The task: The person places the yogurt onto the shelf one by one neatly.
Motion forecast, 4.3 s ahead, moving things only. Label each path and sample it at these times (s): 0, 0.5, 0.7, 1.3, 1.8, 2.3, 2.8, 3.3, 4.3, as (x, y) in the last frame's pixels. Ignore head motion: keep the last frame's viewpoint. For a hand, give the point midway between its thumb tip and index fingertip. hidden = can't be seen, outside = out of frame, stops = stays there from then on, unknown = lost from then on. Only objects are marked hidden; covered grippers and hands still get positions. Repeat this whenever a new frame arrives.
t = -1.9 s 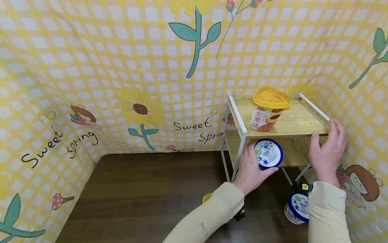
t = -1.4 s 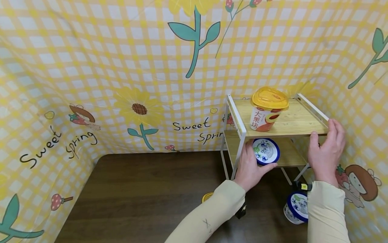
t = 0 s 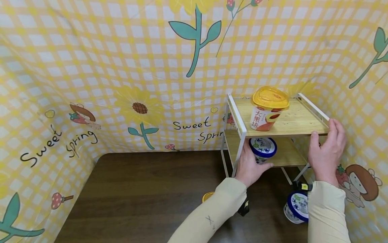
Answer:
left hand: (252, 147) (255, 148) (254, 148) (254, 149) (258, 152) (260, 155) (256, 159) (249, 155) (243, 139)

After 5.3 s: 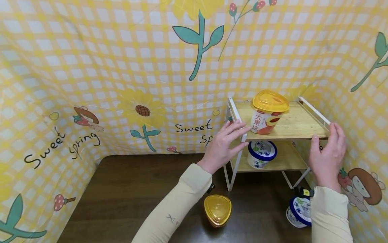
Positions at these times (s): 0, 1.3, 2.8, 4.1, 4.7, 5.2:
right hand: (315, 129) (295, 133) (246, 166) (212, 195) (208, 204) (207, 205)

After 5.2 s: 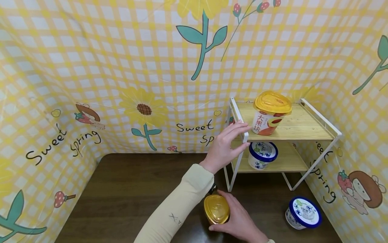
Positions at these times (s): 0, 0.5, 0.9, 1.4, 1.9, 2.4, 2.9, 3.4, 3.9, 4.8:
peach yogurt cup with yellow lid: (216, 210) (216, 210) (216, 210) (216, 210) (216, 210) (220, 207) (220, 205) (224, 201) (230, 196) (232, 196)
right hand: (207, 205) (207, 206) (209, 207) (209, 207) (209, 206) (211, 203) (212, 201) (216, 196) (222, 190) (224, 189)

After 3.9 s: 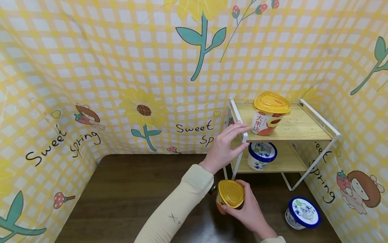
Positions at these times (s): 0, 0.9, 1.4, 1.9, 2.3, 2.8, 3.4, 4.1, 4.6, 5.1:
peach yogurt cup with yellow lid: (230, 196) (231, 196) (234, 195) (235, 194) (240, 189) (245, 186) (248, 185) (255, 182) (259, 183) (262, 180)
right hand: (222, 191) (224, 189) (227, 189) (228, 187) (232, 184) (237, 179) (243, 177) (249, 173) (255, 170) (256, 170)

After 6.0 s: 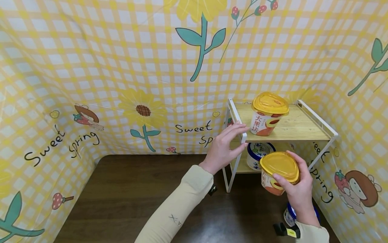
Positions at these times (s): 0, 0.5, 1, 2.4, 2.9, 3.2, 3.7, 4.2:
peach yogurt cup with yellow lid: (278, 173) (283, 166) (291, 162) (301, 156) (304, 151) (304, 149) (309, 147) (306, 145)
right hand: (273, 161) (276, 159) (285, 155) (301, 144) (305, 140) (304, 140) (311, 137) (308, 136)

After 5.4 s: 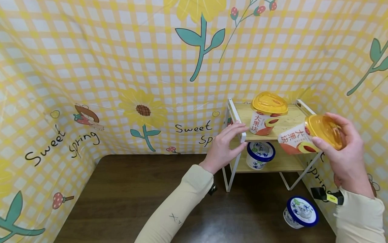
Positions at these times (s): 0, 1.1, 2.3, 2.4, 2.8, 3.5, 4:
peach yogurt cup with yellow lid: (311, 135) (315, 129) (321, 119) (320, 118) (317, 116) (309, 116) (308, 116)
right hand: (311, 126) (318, 118) (319, 112) (317, 111) (312, 108) (299, 104) (297, 104)

